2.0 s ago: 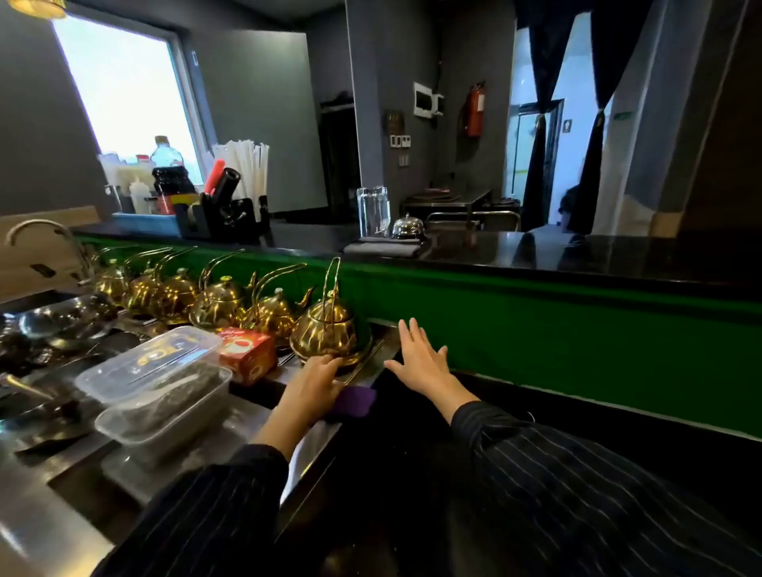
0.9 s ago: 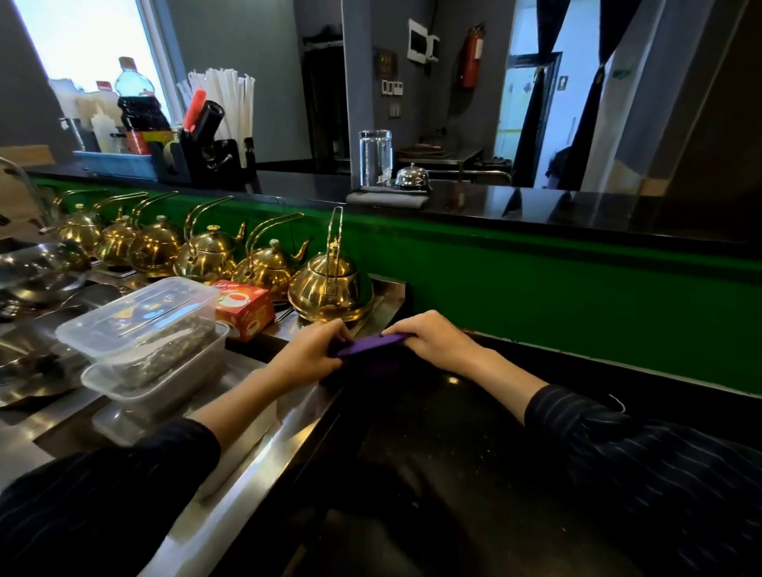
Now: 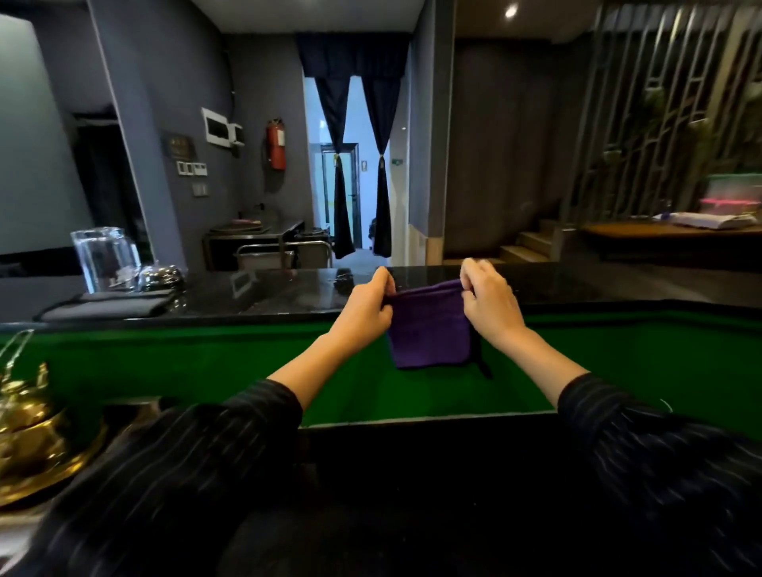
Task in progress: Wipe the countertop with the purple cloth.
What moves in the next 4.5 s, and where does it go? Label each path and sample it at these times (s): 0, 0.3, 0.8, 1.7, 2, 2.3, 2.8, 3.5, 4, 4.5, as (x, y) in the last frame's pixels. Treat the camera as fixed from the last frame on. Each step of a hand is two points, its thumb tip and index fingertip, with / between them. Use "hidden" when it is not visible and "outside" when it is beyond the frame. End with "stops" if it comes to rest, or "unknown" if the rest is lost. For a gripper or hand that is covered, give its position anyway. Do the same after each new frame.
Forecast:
purple cloth: (430, 326) (427, 312) (436, 292) (369, 275) (368, 269) (341, 274) (369, 283) (395, 281) (415, 289) (369, 283)
left hand: (381, 307)/(388, 297) (400, 286)/(411, 286) (363, 290)/(360, 267) (347, 312)/(346, 287) (348, 316)/(343, 286) (348, 315)/(325, 303) (347, 317)/(320, 302) (347, 314)/(320, 297) (347, 315)/(318, 301) (272, 327)/(272, 286)
right hand: (472, 290)/(467, 291) (436, 274)/(449, 270) (398, 289)/(420, 277) (360, 278)/(366, 270) (367, 275)/(375, 276) (339, 273)/(339, 275) (359, 282)/(355, 276) (384, 282)/(382, 281) (375, 286)/(395, 274) (330, 281)/(345, 271)

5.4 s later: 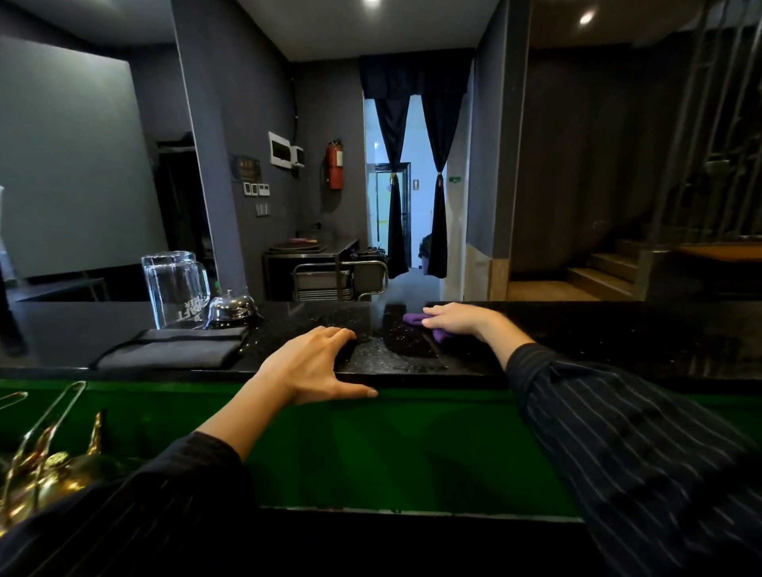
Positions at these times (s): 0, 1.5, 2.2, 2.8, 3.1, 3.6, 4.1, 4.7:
purple cloth: (433, 324) (342, 335) (409, 340) (584, 345) (554, 357) (711, 339) (535, 321) (569, 310)
left hand: (376, 392)/(357, 332) (360, 378)/(331, 346) (356, 410)/(332, 342) (460, 441)/(455, 348) (512, 419)/(463, 343) (581, 382)/(547, 341) (576, 384)/(531, 333) (538, 383)/(490, 333)
right hand: (423, 322)/(428, 311) (333, 339)/(327, 329) (358, 345)/(362, 323) (521, 335)/(542, 327) (514, 356)/(500, 339) (651, 329)/(662, 319) (502, 327)/(500, 314) (520, 310)/(539, 307)

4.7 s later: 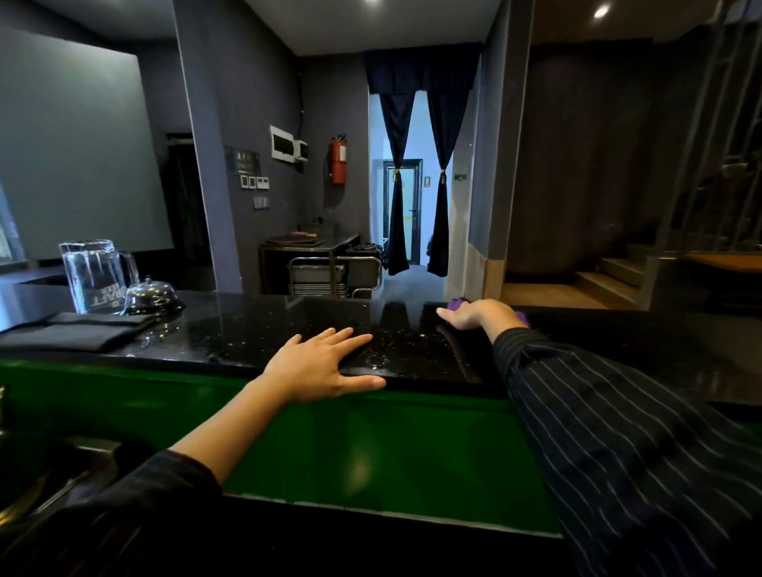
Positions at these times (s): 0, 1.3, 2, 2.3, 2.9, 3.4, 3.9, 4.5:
purple cloth: (486, 313) (301, 331) (279, 310) (253, 330) (260, 334) (309, 358) (523, 384) (607, 370)
left hand: (382, 383)/(372, 332) (236, 370)/(247, 329) (196, 368)/(206, 341) (172, 401)/(181, 340) (142, 402)/(162, 324) (211, 422)/(241, 337) (320, 441)/(340, 354) (466, 373)/(453, 346)
right hand: (432, 310)/(463, 308) (256, 328)/(281, 316) (253, 315)/(278, 303) (238, 333)/(245, 322) (208, 331)/(230, 317) (257, 358)/(255, 340) (470, 356)/(473, 355) (553, 355)/(545, 341)

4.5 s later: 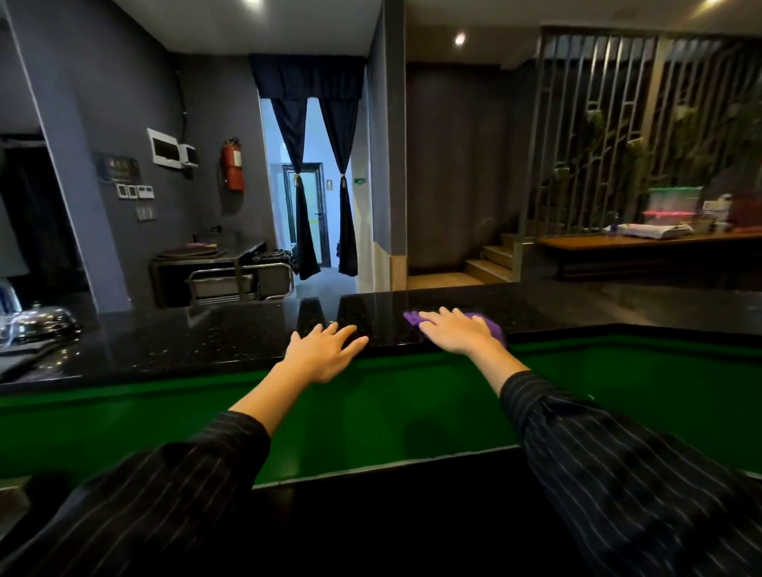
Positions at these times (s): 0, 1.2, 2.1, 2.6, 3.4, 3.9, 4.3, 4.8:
purple cloth: (460, 325) (396, 310) (261, 323) (424, 323) (504, 329) (480, 332) (419, 337) (394, 324)
left hand: (364, 341)/(354, 325) (253, 325)/(247, 323) (183, 341)/(193, 336) (373, 334)/(377, 322) (391, 344)/(378, 321) (388, 346)/(378, 321) (382, 361)/(369, 306) (192, 360)/(201, 339)
right hand: (424, 320)/(421, 312) (375, 313)/(375, 304) (225, 325)/(232, 316) (389, 319)/(389, 311) (466, 316)/(467, 315) (457, 329)/(452, 327) (370, 329)/(380, 322) (340, 319)/(378, 309)

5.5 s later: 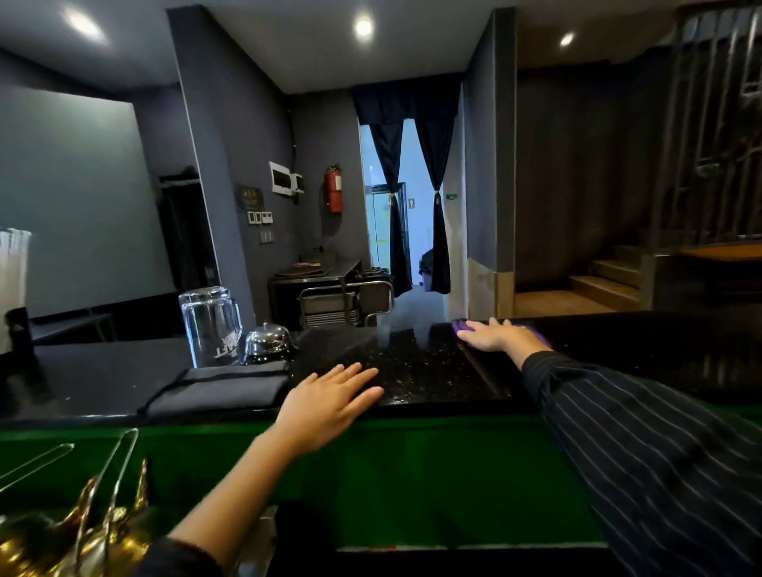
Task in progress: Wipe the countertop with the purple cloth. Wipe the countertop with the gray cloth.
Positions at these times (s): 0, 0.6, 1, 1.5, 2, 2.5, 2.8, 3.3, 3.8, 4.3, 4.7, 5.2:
purple cloth: (494, 332) (332, 355) (327, 368) (409, 406) (632, 397) (656, 425) (610, 534) outside outside outside outside outside
left hand: (375, 395)/(377, 363) (380, 399)/(344, 382) (355, 446)/(322, 375) (361, 467)/(329, 383) (457, 477)/(455, 376) (563, 465)/(514, 395) (547, 469)/(569, 463) (376, 535)/(364, 525) outside outside outside (173, 495)/(189, 436)
right hand: (457, 333)/(471, 322) (326, 361)/(323, 351) (312, 376)/(309, 364) (350, 425)/(341, 385) (588, 420)/(552, 365) (649, 425)/(587, 398) (587, 501)/(580, 460) (492, 512)/(486, 503) outside outside outside (232, 464)/(217, 456)

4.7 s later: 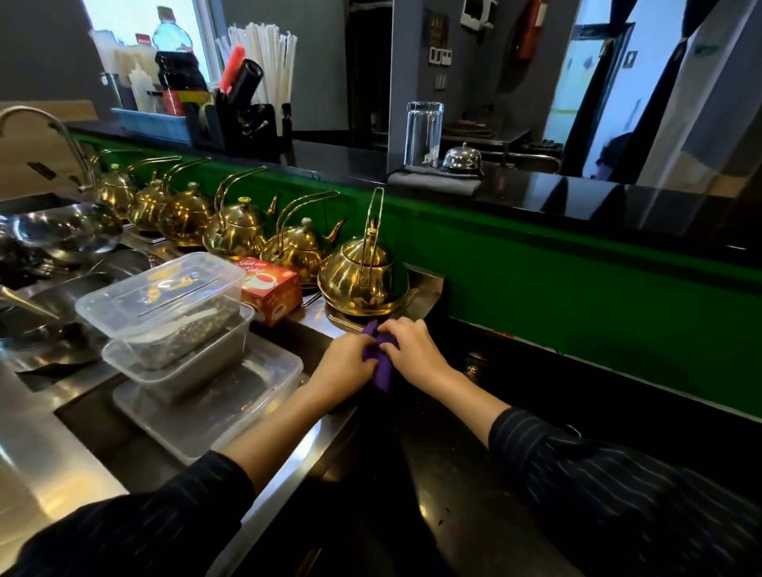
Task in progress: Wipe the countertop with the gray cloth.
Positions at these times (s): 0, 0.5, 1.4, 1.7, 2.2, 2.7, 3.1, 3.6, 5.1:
gray cloth: (435, 182) (435, 182) (521, 161) (687, 199) outside outside outside outside outside
left hand: (375, 358)/(379, 339) (419, 218)/(428, 190) (474, 177)/(482, 172) (625, 190)/(638, 176) outside outside outside outside outside
right hand: (382, 341)/(379, 325) (450, 216)/(439, 211) (547, 157)/(539, 157) (713, 136)/(712, 139) outside outside outside outside outside

